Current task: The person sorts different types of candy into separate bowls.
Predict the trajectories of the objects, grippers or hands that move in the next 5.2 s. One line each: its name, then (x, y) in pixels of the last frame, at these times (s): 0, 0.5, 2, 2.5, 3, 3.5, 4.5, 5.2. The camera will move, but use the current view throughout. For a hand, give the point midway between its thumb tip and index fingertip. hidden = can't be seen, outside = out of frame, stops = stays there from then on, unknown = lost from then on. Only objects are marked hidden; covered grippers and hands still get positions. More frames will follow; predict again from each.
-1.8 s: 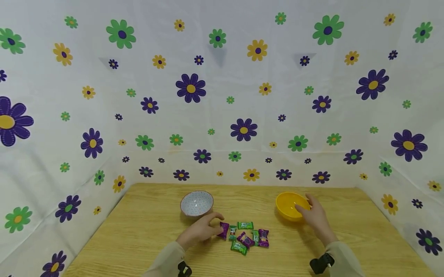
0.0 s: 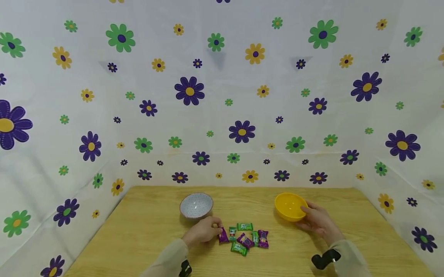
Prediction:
purple wrapped candy: (223, 235) (228, 229) (283, 204) (285, 203) (286, 205) (284, 210) stops
left hand: (215, 225) (221, 220) (267, 196) (269, 196) (270, 197) (267, 196) (241, 216) (238, 229)

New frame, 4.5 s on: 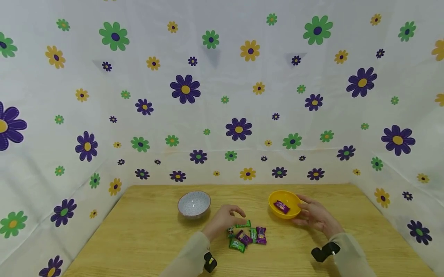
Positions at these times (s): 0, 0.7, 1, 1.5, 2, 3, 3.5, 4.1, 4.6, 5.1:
purple wrapped candy: (243, 238) (246, 239) (246, 238) (244, 235) (245, 232) (244, 217) (252, 208) (265, 203) (277, 201) (282, 200)
left hand: (238, 214) (236, 226) (236, 230) (235, 228) (236, 226) (236, 211) (243, 203) (256, 198) (266, 196) (270, 196)

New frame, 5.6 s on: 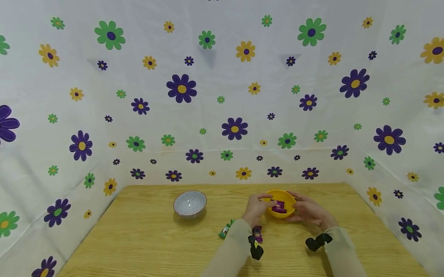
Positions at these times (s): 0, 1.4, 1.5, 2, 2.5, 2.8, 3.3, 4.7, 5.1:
purple wrapped candy: (257, 233) (257, 235) (257, 235) (256, 233) (256, 232) (257, 231) (258, 226) (273, 203) (280, 209)
left hand: (265, 195) (249, 223) (249, 224) (247, 224) (247, 222) (247, 221) (249, 213) (261, 196) (258, 196)

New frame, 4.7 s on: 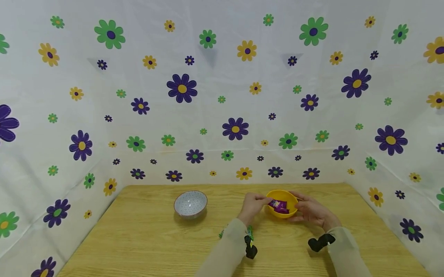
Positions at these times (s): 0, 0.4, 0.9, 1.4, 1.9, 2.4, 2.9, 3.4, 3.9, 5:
left hand: (262, 196) (259, 197) (246, 192) (230, 192) (216, 189) (195, 186) (178, 186) (172, 191) (175, 195) (175, 195)
right hand: (280, 195) (281, 195) (280, 195) (280, 195) (280, 195) (280, 196) (281, 196) (283, 196) (283, 191) (242, 222)

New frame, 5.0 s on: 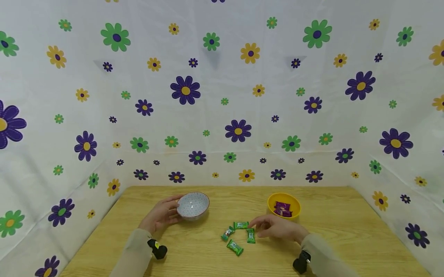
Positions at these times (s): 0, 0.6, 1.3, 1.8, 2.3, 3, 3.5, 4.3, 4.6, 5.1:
green wrapped candy: (251, 235) (254, 237) (254, 238) (250, 235) (243, 230) (230, 222) (218, 215) (202, 206) (198, 206) (195, 213)
right hand: (244, 224) (245, 229) (247, 231) (244, 228) (236, 224) (224, 217) (213, 211) (197, 203) stops

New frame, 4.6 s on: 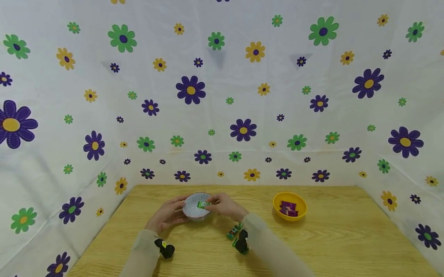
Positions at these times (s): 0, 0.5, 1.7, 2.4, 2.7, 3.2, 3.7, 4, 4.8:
green wrapped candy: (246, 224) (246, 224) (246, 224) (247, 224) (246, 224) (245, 224) (243, 221) (242, 214) (224, 207)
right hand: (199, 202) (200, 200) (230, 208) (236, 216) (237, 218) (238, 219) (235, 216) (233, 211) (216, 203)

